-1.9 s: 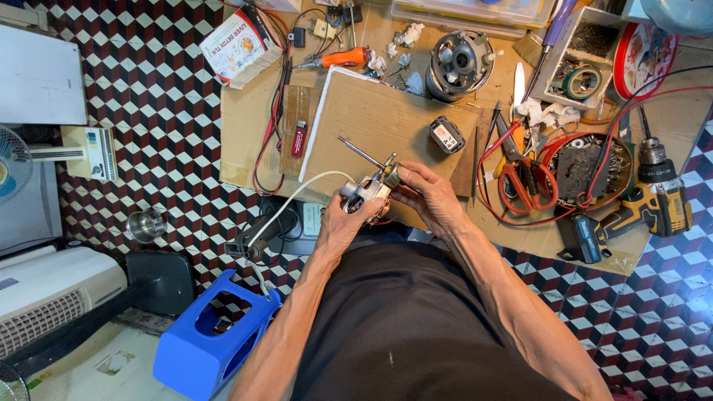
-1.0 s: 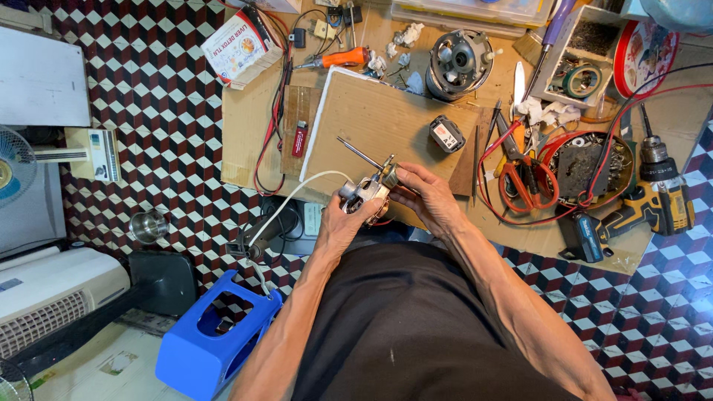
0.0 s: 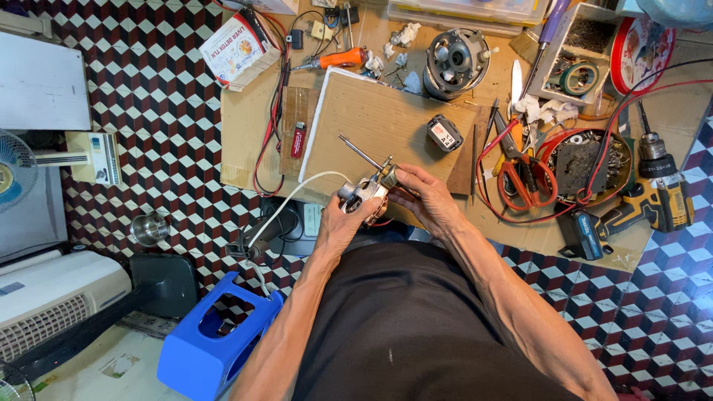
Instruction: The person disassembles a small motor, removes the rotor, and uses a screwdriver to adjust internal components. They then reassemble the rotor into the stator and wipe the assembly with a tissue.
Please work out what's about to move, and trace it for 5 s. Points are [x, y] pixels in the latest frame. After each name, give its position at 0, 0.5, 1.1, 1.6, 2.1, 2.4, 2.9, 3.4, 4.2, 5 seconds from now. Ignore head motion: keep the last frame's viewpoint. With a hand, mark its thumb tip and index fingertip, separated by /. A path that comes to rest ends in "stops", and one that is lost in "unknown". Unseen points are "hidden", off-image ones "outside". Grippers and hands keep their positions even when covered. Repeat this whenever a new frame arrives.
motor stator with copper windings: [363, 197] [363, 199] [360, 185] [360, 181] [351, 184] [358, 185] [355, 179] [349, 163] [355, 148] [360, 163]
rotor with steel shaft: [384, 174] [384, 175] [447, 202] [444, 204] [437, 176] [434, 161] stops
left hand: [377, 202]/[358, 196] [372, 201]/[363, 197] [337, 171]/[367, 171] [339, 165]/[367, 168] [328, 168]/[357, 169] [336, 170]/[366, 172] [329, 161]/[367, 165] [323, 147]/[358, 149] [352, 145]/[353, 145] [345, 166]/[342, 161]
right hand: [402, 175]/[393, 168] [402, 173]/[393, 167] [466, 198]/[456, 187] [460, 205]/[456, 189] [437, 178]/[439, 169] [433, 166]/[444, 154] [460, 204]/[483, 185] [481, 223]/[496, 210] [502, 224]/[515, 211] [588, 202]/[591, 189]

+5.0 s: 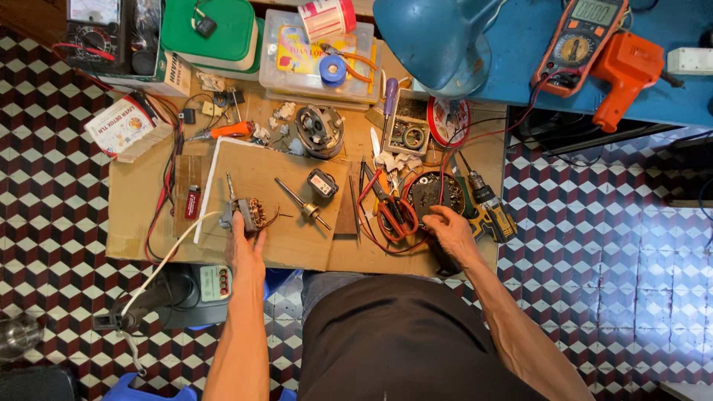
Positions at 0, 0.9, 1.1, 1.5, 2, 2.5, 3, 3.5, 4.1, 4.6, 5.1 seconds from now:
red-handled scissors: [390, 209] [371, 216] [374, 225] [367, 219] [359, 211] [359, 211] [359, 211] hidden hidden hidden hidden
steel forceps with ring handles: hidden [388, 175] [388, 175] [385, 176] [360, 185] [365, 199] [374, 194] [277, 147] outside outside outside
left hand: [234, 219]/[235, 216] [349, 217]/[343, 208] [378, 197]/[372, 189] [376, 195]/[368, 195] [348, 201]/[348, 205] [347, 219]/[354, 223] [343, 199]/[348, 206] [265, 130]/[280, 121] outside outside outside
right hand: [427, 217]/[431, 208] [375, 235]/[374, 213] [365, 253]/[364, 233] [405, 250]/[410, 238] [408, 223]/[409, 216] [405, 204]/[400, 191] [388, 191]/[368, 195] [306, 165]/[297, 150] outside outside outside

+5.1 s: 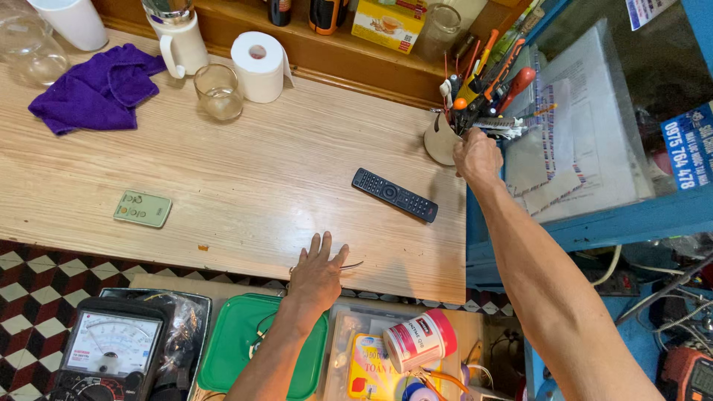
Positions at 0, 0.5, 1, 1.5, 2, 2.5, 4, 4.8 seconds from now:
steel forceps with ring handles: [338, 267] [343, 268] [349, 270] [349, 267] [346, 266] [339, 311] outside outside
cream cup full of tools: [451, 136] [448, 183] [448, 232] [448, 236] [493, 261] stops
left hand: [331, 273]/[345, 244] [337, 274]/[348, 247] [339, 279]/[351, 252] [338, 282]/[350, 250] [340, 280]/[350, 250] [358, 333]/[360, 311] outside outside
right hand: [460, 142]/[464, 141] [447, 188]/[466, 191] [466, 248]/[468, 249] [460, 254]/[460, 249] [485, 273]/[490, 267] outside outside outside

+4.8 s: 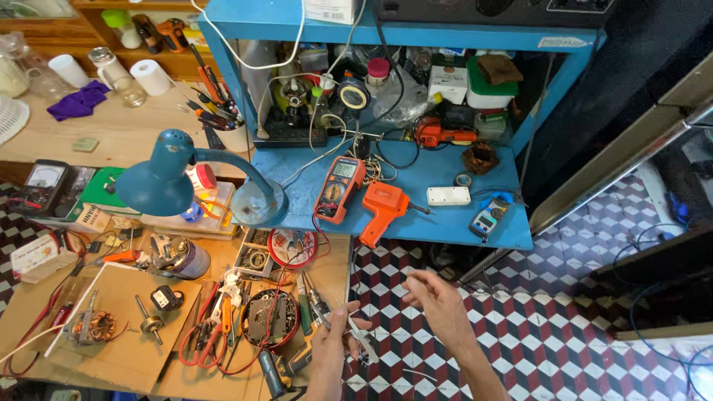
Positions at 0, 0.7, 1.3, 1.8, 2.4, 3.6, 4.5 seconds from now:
steel forceps with ring handles: [324, 320] [318, 232] [324, 195] [320, 206] [318, 202] outside [140, 345]
metal tweezers: [360, 335] [356, 228] [359, 179] [353, 187] [353, 184] outside [220, 359]
helping-hands magnifier stand: [353, 97] [353, 97] [353, 97] [353, 97] [344, 80] hidden hidden
left hand: [338, 310]/[356, 308] [331, 202]/[349, 202] [337, 157]/[349, 163] [331, 169]/[343, 173] [330, 164]/[341, 168] outside [122, 362]/[126, 352]
right hand: [415, 283]/[408, 278] [409, 128]/[406, 127] [352, 125]/[350, 125] [338, 133]/[346, 124] [357, 129]/[361, 129] outside [217, 370]/[222, 386]

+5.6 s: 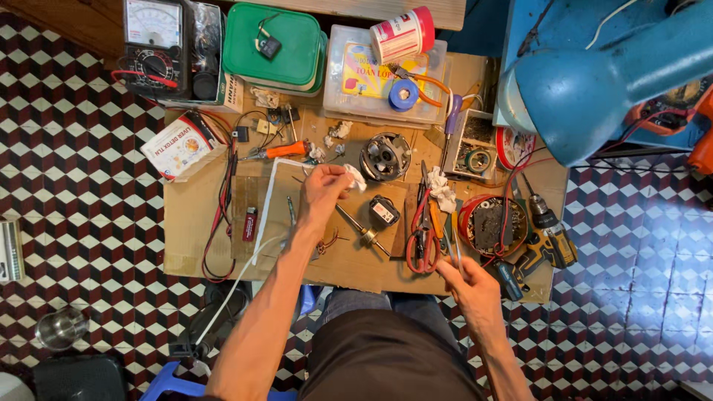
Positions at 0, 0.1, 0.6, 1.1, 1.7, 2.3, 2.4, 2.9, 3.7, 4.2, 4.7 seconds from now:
metal tweezers: [455, 252] [433, 226] [469, 223] [496, 218] [493, 227] [491, 231] [485, 231] [470, 234] [464, 241] [485, 250] [515, 268]
white tissue: [354, 177] [372, 201] [434, 236] [444, 245] [440, 229] [457, 234] [453, 230] [450, 212] [455, 211] [483, 221] [520, 238]
left hand: [351, 175]/[345, 171] [364, 201]/[358, 183] [412, 233]/[417, 226] [430, 238]/[430, 232] [432, 229]/[428, 223] [453, 236]/[458, 232] [450, 231]/[450, 230] [439, 216]/[446, 211] [452, 212]/[460, 216] [481, 228]/[486, 214] [520, 246]/[524, 244]
right hand: [446, 264]/[440, 263] [431, 249]/[425, 244] [456, 237]/[450, 238] [473, 229]/[467, 234] [473, 238]/[471, 226] [475, 244]/[466, 240] [475, 245]/[468, 239] [479, 256]/[481, 232] [474, 263]/[461, 251] [499, 269]/[477, 265] [524, 281]/[507, 283]

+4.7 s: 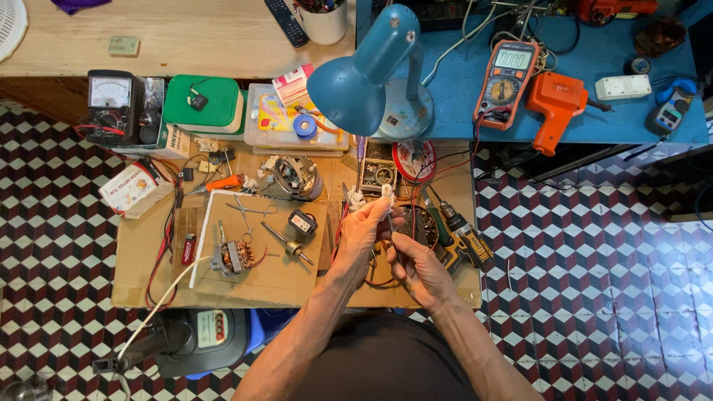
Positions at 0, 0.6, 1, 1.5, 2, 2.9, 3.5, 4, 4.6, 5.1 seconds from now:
metal tweezers: [391, 226] [373, 217] [351, 169] [329, 194] [438, 178] [485, 129] [477, 127] [488, 129] [487, 133] [485, 144]
white tissue: [387, 196] [364, 214] [329, 222] [315, 196] [423, 164] [476, 103] [455, 103] [471, 112] [470, 117] [484, 120]
left hand: [383, 201]/[396, 204] [366, 216]/[369, 218] [326, 223]/[336, 220] [314, 198]/[327, 202] [422, 161]/[429, 168] [479, 102]/[481, 112] [450, 103]/[456, 109] [464, 115]/[463, 116] [464, 119]/[465, 114] [475, 117]/[482, 123]
right hand: [400, 236]/[388, 241] [377, 215]/[376, 208] [356, 179]/[356, 179] [338, 198]/[345, 201] [442, 189]/[444, 176] [489, 135]/[487, 125] [489, 139]/[490, 130] [492, 140]/[493, 128] [491, 143]/[488, 134] [497, 154]/[480, 156]

